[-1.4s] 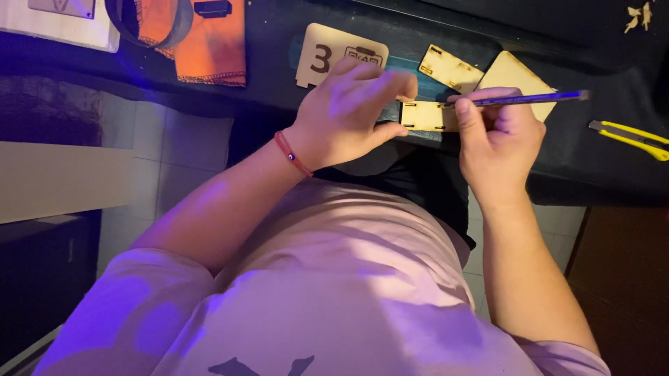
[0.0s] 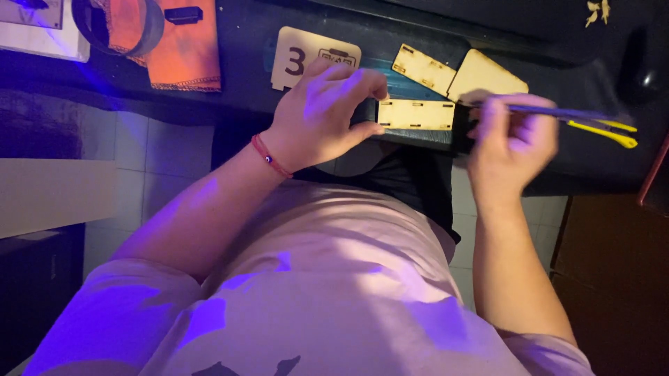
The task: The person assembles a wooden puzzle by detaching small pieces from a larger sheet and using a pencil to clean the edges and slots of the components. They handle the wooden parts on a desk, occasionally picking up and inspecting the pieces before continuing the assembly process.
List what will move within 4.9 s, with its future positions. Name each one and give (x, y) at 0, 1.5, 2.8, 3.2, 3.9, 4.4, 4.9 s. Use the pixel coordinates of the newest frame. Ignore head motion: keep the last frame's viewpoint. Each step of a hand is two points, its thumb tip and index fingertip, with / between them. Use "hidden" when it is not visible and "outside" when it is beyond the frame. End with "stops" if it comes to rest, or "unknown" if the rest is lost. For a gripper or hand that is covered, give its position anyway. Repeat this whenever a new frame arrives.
dark pencil: (544, 110) (444, 151) (610, 246) (620, 243) outside hidden hidden
slotted wooden strip: (416, 115) (355, 121) (561, 209) (593, 199) (589, 130) stops
slotted wooden strip: (423, 69) (423, 69) (423, 69) (423, 69) (423, 69) (423, 69) (439, 80)
blank wooden plate with tabs: (486, 79) (486, 79) (486, 79) (486, 79) (486, 79) (486, 79) (516, 95)
left hand: (376, 134)/(376, 97) (312, 113)/(319, 109) (579, 134)/(577, 121) (628, 118)/(628, 124) (463, 140)/(465, 139) (409, 109)/(406, 108) (410, 83)/(432, 63)
right hand: (502, 100)/(506, 106) (402, 159)/(415, 128) (569, 231)/(572, 227) (585, 220)/(579, 221) (660, 200)/(656, 214) (586, 170)/(590, 167) (516, 131)/(557, 67)

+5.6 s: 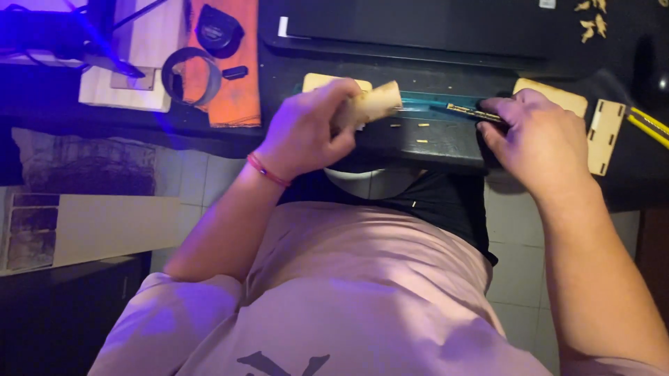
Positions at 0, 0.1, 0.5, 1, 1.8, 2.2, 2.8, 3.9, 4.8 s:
dark pencil: (470, 112) (465, 108) (466, 99) (534, 127) (524, 111) (520, 110) (498, 149) (506, 135) (504, 114)
slotted wooden strip: (371, 106) (369, 117) (373, 111) (427, 120) (430, 128) (431, 128) (438, 125) (434, 127) (431, 128)
left hand: (349, 131)/(358, 98) (347, 139)/(357, 107) (352, 126)/(363, 98) (403, 132)/(419, 109) (410, 130)/(424, 114) (411, 130)/(423, 115) (417, 144)/(425, 101) (417, 153)/(411, 113) (415, 151)/(412, 113)
right hand: (483, 127)/(487, 105) (476, 123)/(483, 103) (465, 108)/(478, 96) (492, 115)/(486, 112) (470, 113)/(467, 115) (471, 111)/(468, 121) (451, 143)/(479, 127) (462, 129)/(453, 134) (460, 105)/(451, 113)

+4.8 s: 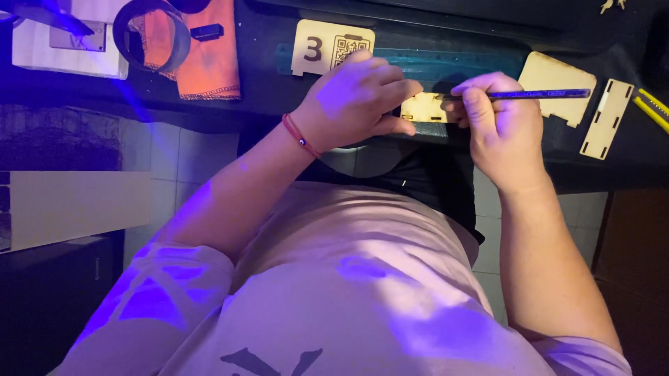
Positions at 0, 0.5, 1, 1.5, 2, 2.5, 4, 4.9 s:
dark pencil: (517, 95) (523, 89) (522, 110) (491, 110) (483, 115) (490, 116) (609, 143) (605, 148)
slotted wooden strip: (434, 108) (433, 106) (431, 106) (426, 103) (432, 101) (440, 96) (583, 93) (570, 107)
left hand: (415, 134)/(414, 90) (414, 132)/(413, 91) (409, 130)/(421, 88) (407, 125)/(417, 90) (407, 124)/(419, 89) (414, 113)/(430, 73) (411, 97)/(427, 69) (416, 91)/(425, 80)
right hand: (469, 84)/(457, 91) (475, 80)/(461, 91) (471, 94)/(454, 104) (441, 100)/(430, 108) (439, 103)/(433, 114) (444, 120)/(476, 102) (608, 107)/(606, 115) (584, 132)/(627, 131)

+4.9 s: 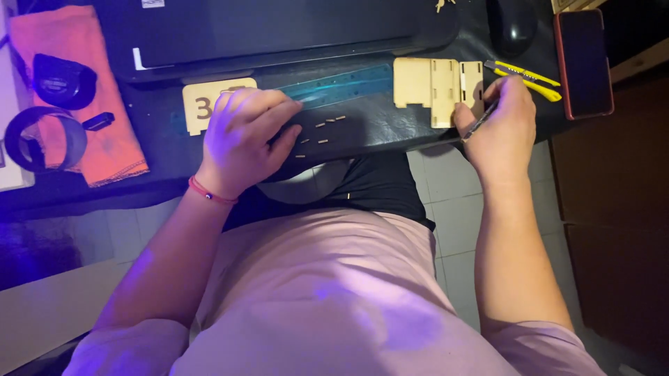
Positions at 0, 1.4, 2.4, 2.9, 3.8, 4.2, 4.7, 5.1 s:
dark pencil: (481, 120) (501, 196) (433, 191) (410, 189) (362, 136) (349, 139) (337, 136) (348, 129)
slotted wooden strip: (471, 92) (441, 168) (452, 124) (458, 104) stops
small silvery blade segment: hidden (400, 143) hidden hidden (288, 118) hidden hidden hidden
left hand: (296, 121)/(299, 110) (383, 135)/(382, 143) (283, 130)/(292, 134) (295, 137)/(296, 140) (285, 134)/(293, 132) (303, 127)/(305, 122) (302, 126)/(306, 118) (312, 124)/(315, 115)
right hand: (462, 111)/(490, 102) (449, 179)/(489, 184) unknown

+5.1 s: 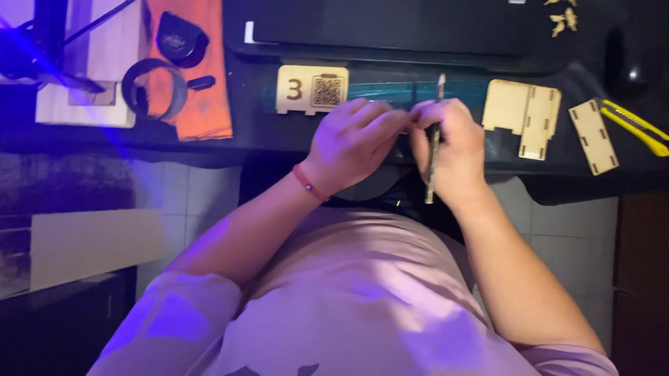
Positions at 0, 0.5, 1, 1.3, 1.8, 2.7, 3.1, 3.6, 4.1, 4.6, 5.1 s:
dark pencil: (435, 139) (421, 157) (451, 137) (453, 136) (502, 154) (480, 205) (421, 164) (429, 168) (427, 166) (404, 146) (368, 138)
left hand: (402, 127)/(407, 119) (387, 141)/(394, 133) (379, 142)/(383, 134) (393, 149)/(398, 132) (361, 115)/(379, 110) (336, 120)/(338, 111) (330, 116)/(339, 114) (330, 119)/(341, 110) (333, 118)/(339, 113) (333, 123)/(334, 101) (312, 126)/(332, 92)
right hand: (412, 123)/(420, 131) (413, 145)/(408, 142) (423, 121)/(428, 121) (427, 119)/(432, 117) (470, 125)/(461, 120) (449, 171)/(436, 162) (392, 148)/(383, 136) (398, 152)/(393, 138) (395, 151)/(391, 137) (378, 133)/(372, 118) (356, 116)/(351, 117)

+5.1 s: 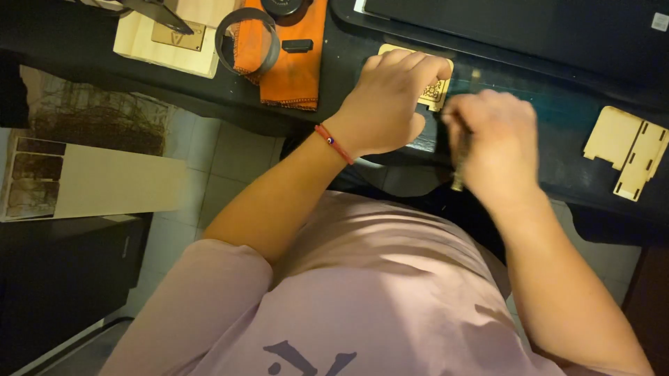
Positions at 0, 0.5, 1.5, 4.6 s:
dark pencil: (463, 141) (565, 176) (512, 232) hidden
wooden plate with number 3 and QR code: (417, 69) (417, 69) (417, 69) (473, 98)
left hand: (403, 115)/(440, 84) (434, 108)/(437, 111) (444, 200)/(464, 199) (401, 140)/(422, 87)
right hand: (457, 115)/(451, 115) (541, 152)/(537, 150) (460, 210)/(461, 204) (514, 120)/(534, 97)

